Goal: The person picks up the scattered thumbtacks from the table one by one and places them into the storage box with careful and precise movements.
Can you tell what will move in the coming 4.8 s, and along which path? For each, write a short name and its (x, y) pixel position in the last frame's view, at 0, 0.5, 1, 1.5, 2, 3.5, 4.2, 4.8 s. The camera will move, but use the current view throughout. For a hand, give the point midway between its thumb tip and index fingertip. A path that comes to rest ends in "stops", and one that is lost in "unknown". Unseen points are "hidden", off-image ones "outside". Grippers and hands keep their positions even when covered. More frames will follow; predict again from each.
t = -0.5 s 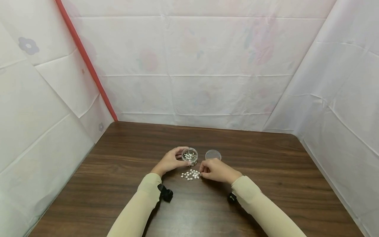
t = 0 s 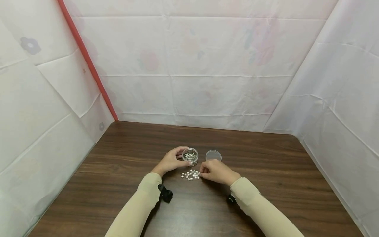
silver thumbtack: (201, 175) (201, 173) (201, 171) (201, 164) (198, 158) hidden hidden hidden
right hand: (196, 175) (196, 174) (196, 172) (196, 166) (193, 159) (190, 158) (193, 169) (193, 178)

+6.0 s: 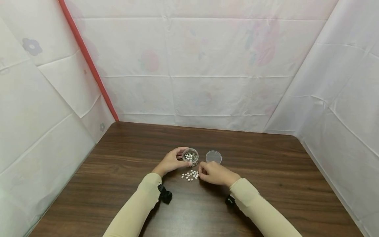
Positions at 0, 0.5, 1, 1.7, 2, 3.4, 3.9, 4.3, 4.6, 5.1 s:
silver thumbtack: (200, 174) (199, 167) (199, 158) (195, 155) (194, 156) hidden hidden hidden hidden hidden
right hand: (196, 175) (195, 168) (194, 159) (190, 156) (190, 156) unknown

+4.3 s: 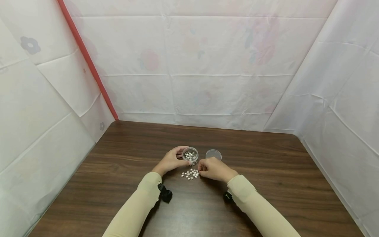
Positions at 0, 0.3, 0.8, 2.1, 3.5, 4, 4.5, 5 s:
silver thumbtack: (199, 172) (199, 172) (200, 170) (199, 158) (193, 154) hidden hidden hidden
right hand: (194, 172) (195, 172) (196, 171) (193, 158) (188, 154) (194, 156) (192, 168) (192, 170)

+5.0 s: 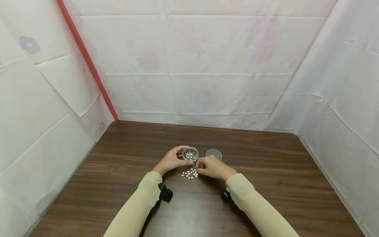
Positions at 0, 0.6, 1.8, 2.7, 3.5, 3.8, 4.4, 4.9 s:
silver thumbtack: (197, 170) (196, 169) (197, 168) (197, 160) (193, 154) (192, 154) hidden hidden
right hand: (192, 170) (192, 170) (194, 168) (192, 161) (188, 156) (187, 155) (192, 155) (194, 162)

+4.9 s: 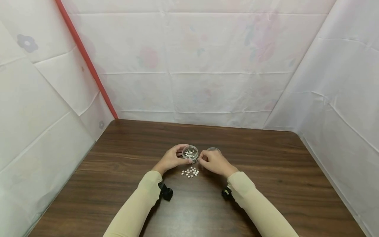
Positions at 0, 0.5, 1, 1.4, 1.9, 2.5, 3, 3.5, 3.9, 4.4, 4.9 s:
silver thumbtack: (195, 175) (195, 175) (195, 175) (197, 172) (198, 170) (199, 167) (198, 162) (197, 156) (197, 153) (194, 151) (193, 151)
right hand: (194, 161) (193, 170) (193, 172) (193, 171) (194, 170) (194, 168) (194, 163) (192, 157) (191, 154) (190, 152) (189, 151)

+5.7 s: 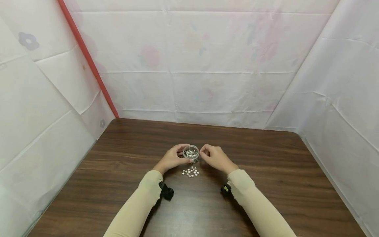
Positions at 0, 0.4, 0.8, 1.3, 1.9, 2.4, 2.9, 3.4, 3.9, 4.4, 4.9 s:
silver thumbtack: (198, 172) (198, 172) (198, 172) (198, 172) (197, 172) (197, 172) (199, 169) (199, 162) (199, 154) (196, 152) (195, 151)
right hand: (195, 154) (195, 161) (194, 167) (193, 173) (193, 173) (194, 171) (194, 170) (194, 162) (193, 155) (191, 153) (190, 152)

